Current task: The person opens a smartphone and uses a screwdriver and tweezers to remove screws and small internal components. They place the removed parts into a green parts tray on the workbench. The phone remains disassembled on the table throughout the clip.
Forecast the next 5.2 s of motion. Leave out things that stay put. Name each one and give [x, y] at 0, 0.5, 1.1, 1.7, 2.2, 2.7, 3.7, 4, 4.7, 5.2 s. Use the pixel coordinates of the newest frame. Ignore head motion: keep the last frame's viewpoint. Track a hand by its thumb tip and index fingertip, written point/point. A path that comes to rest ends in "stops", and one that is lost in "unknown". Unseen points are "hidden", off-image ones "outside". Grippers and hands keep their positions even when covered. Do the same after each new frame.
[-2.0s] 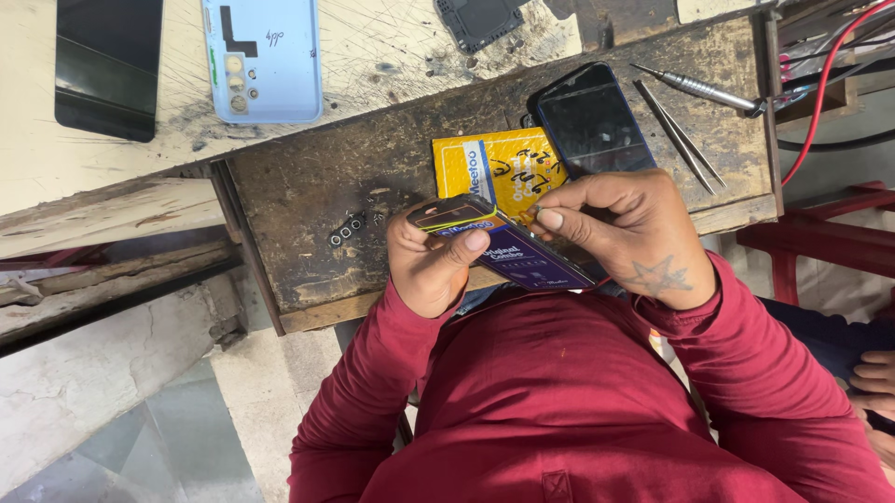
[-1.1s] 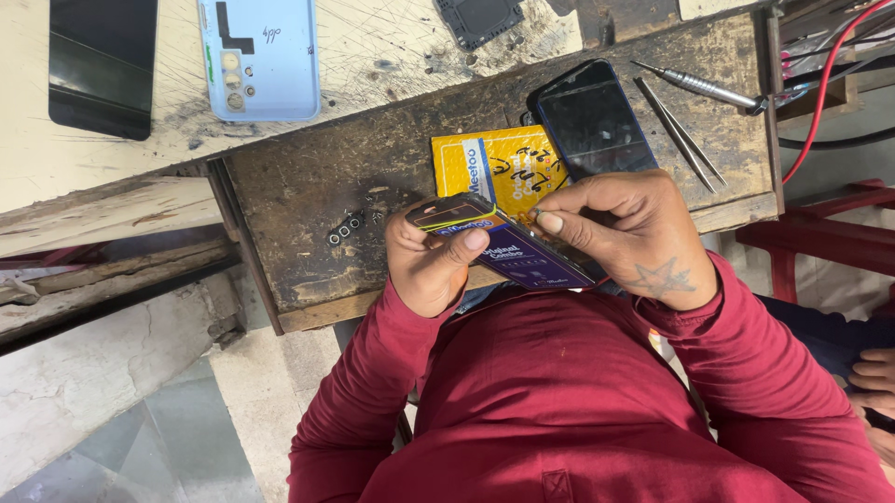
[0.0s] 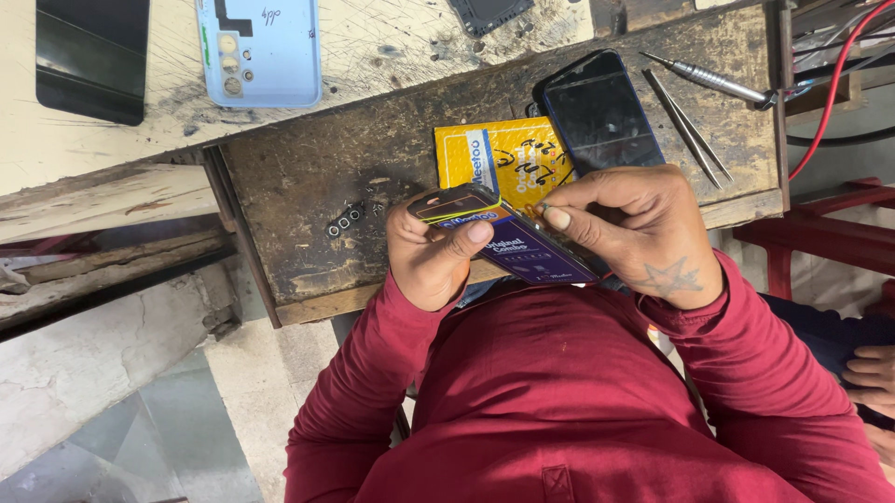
phone with printed screen film: [508, 238] [492, 227] [480, 214] [471, 198] [465, 201] [455, 193] [446, 186] [444, 179] [436, 171] [429, 169]
left hand: [484, 231]/[483, 203] [466, 220]/[466, 194] [455, 204]/[455, 178] [448, 190]/[448, 164] [440, 193]/[442, 169] [431, 185]/[431, 158] [421, 176]/[423, 152] [420, 170]/[421, 146] [414, 163]/[411, 133] [406, 160]/[406, 133]
right hand: [556, 220]/[548, 209] [538, 210]/[531, 196] [529, 194]/[522, 183] [520, 180]/[515, 168] [514, 183]/[507, 170] [505, 175]/[501, 162] [496, 167]/[492, 154] [496, 160]/[490, 147] [485, 150]/[479, 137] [481, 150]/[475, 137]

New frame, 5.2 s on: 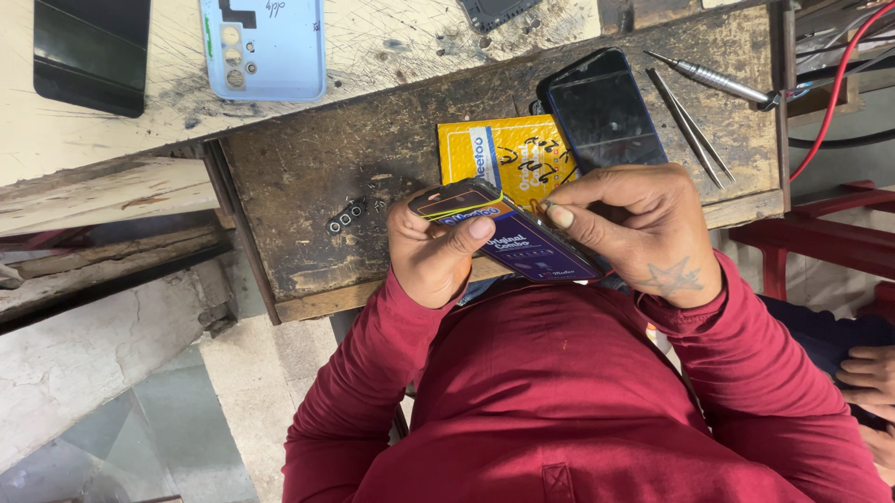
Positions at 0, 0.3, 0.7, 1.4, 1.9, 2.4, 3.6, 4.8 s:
phone with printed screen film: [509, 233] [508, 231] [503, 228] [493, 215] [489, 209] [483, 208] [466, 190] [449, 175]
left hand: [486, 225]/[486, 199] [483, 223]/[483, 199] [479, 220]/[481, 197] [472, 209]/[471, 183] [467, 202]/[467, 177] [463, 199]/[461, 173] [445, 182]/[443, 159] [427, 169]/[424, 145]
right hand: [560, 216]/[552, 203] [558, 214]/[550, 201] [555, 211]/[548, 198] [549, 200]/[542, 187] [544, 193]/[537, 180] [537, 192]/[530, 178] [522, 174]/[515, 161] [510, 153]/[503, 144]

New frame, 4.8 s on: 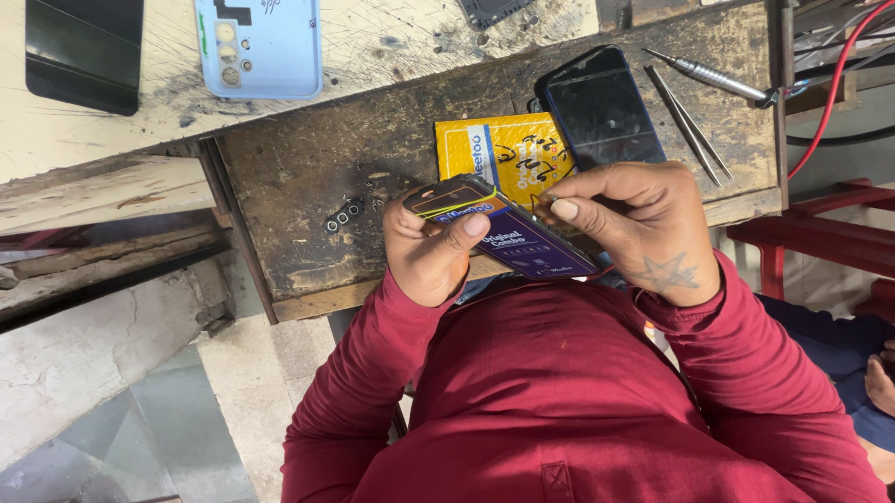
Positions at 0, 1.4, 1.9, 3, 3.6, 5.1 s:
phone with printed screen film: [501, 231] outside outside outside outside hidden
red charging cable: [835, 84] [679, 110] [631, 92] [634, 121] stops
dark smartphone with open back: [601, 110] [601, 110] [601, 110] [601, 110] [534, 119] [495, 156]
left hand: [478, 224]/[475, 200] [442, 122]/[444, 89] [445, 149]/[451, 129] [450, 174]/[456, 152] [447, 182]/[440, 149] [453, 193]/[401, 106]
right hand: [560, 210]/[552, 199] outside outside outside [525, 190]/[584, 95] [557, 155]/[541, 146]

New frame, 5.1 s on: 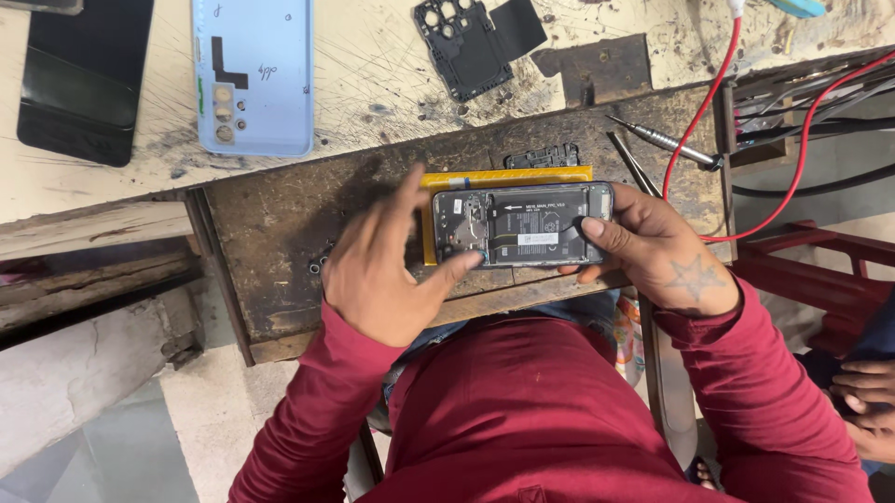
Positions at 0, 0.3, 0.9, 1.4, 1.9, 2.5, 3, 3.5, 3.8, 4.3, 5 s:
silver precision screwdriver: [668, 142] [668, 142] [668, 142] [668, 142] [668, 142] [663, 158] [700, 193] [578, 260] [579, 251] [665, 229] [645, 203]
left hand: [475, 266]/[419, 170] [468, 282]/[447, 174] [471, 280]/[446, 181] [473, 286]/[448, 190] [473, 282]/[448, 191] [473, 280]/[450, 190] [479, 285]/[463, 203] [479, 279]/[461, 195] stops
right hand: [587, 224]/[567, 211] [577, 225]/[584, 178] [574, 233]/[585, 174] [625, 203]/[629, 170] [649, 177]/[652, 157] [666, 170]/[684, 151] [682, 187]/[680, 183] [548, 257]/[536, 196] [567, 242]/[548, 194] [680, 242]/[663, 202] [659, 210]/[647, 193]

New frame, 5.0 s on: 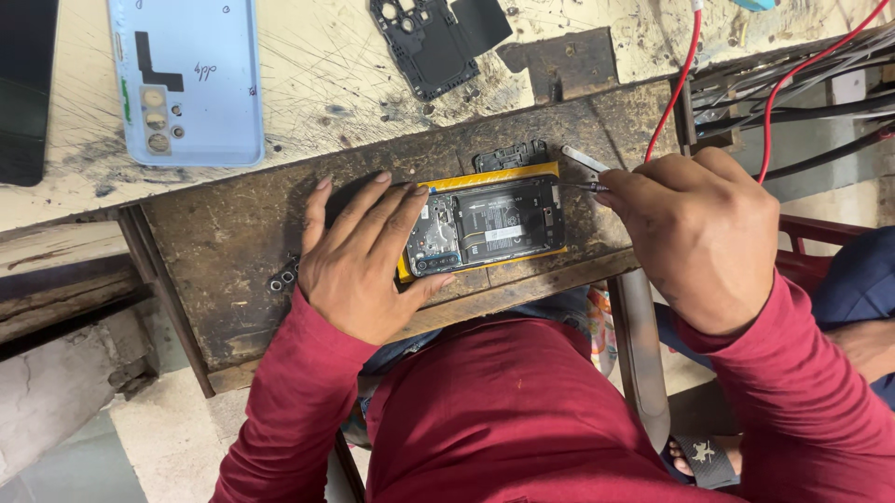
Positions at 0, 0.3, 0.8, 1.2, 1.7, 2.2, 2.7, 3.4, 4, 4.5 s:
silver precision screwdriver: [608, 190] [584, 185] hidden hidden hidden hidden hidden [603, 206] [577, 208] hidden
left hand: [444, 281]/[418, 194] [443, 278]/[416, 192] [444, 278]/[416, 192] [445, 278]/[416, 192] [444, 279]/[418, 192] [491, 267]/[476, 198] [532, 181]/[530, 183] [536, 169]/[533, 166] [477, 214]/[472, 210] [451, 235]/[452, 220]
right hand: [620, 197]/[608, 180] [609, 205]/[590, 196] [605, 185]/[591, 176] [610, 189]/[604, 177] [608, 183]/[592, 170] [608, 189]/[599, 179] [625, 194]/[587, 178] [619, 219]/[606, 196] [603, 229]/[603, 218] [609, 213]/[600, 204]

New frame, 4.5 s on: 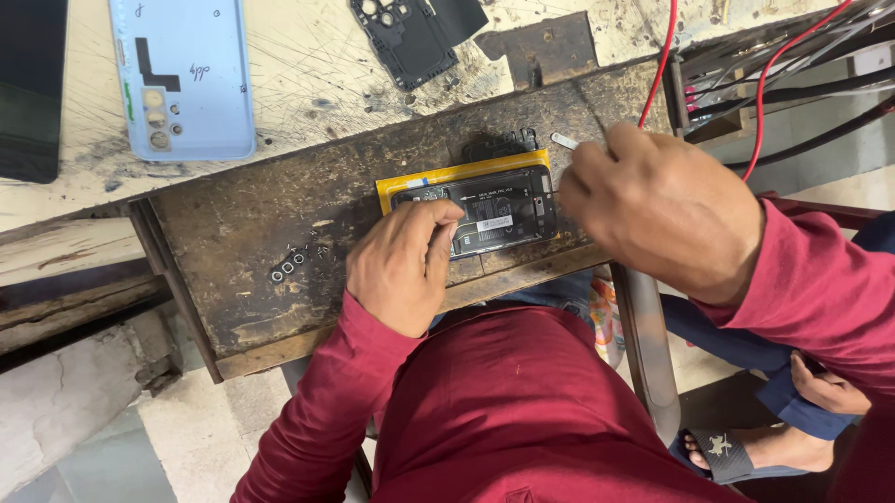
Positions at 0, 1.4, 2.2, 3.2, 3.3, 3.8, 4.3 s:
left hand: [450, 227]/[451, 213] outside [488, 193]/[492, 162] [531, 204]/[531, 202] [534, 203]/[531, 199] [547, 213]/[536, 190] outside
right hand: [605, 201]/[596, 193] [591, 215]/[579, 202] [592, 214]/[574, 196] [652, 218]/[610, 195] [657, 223]/[611, 200] [642, 236]/[615, 214] [632, 231]/[611, 210]

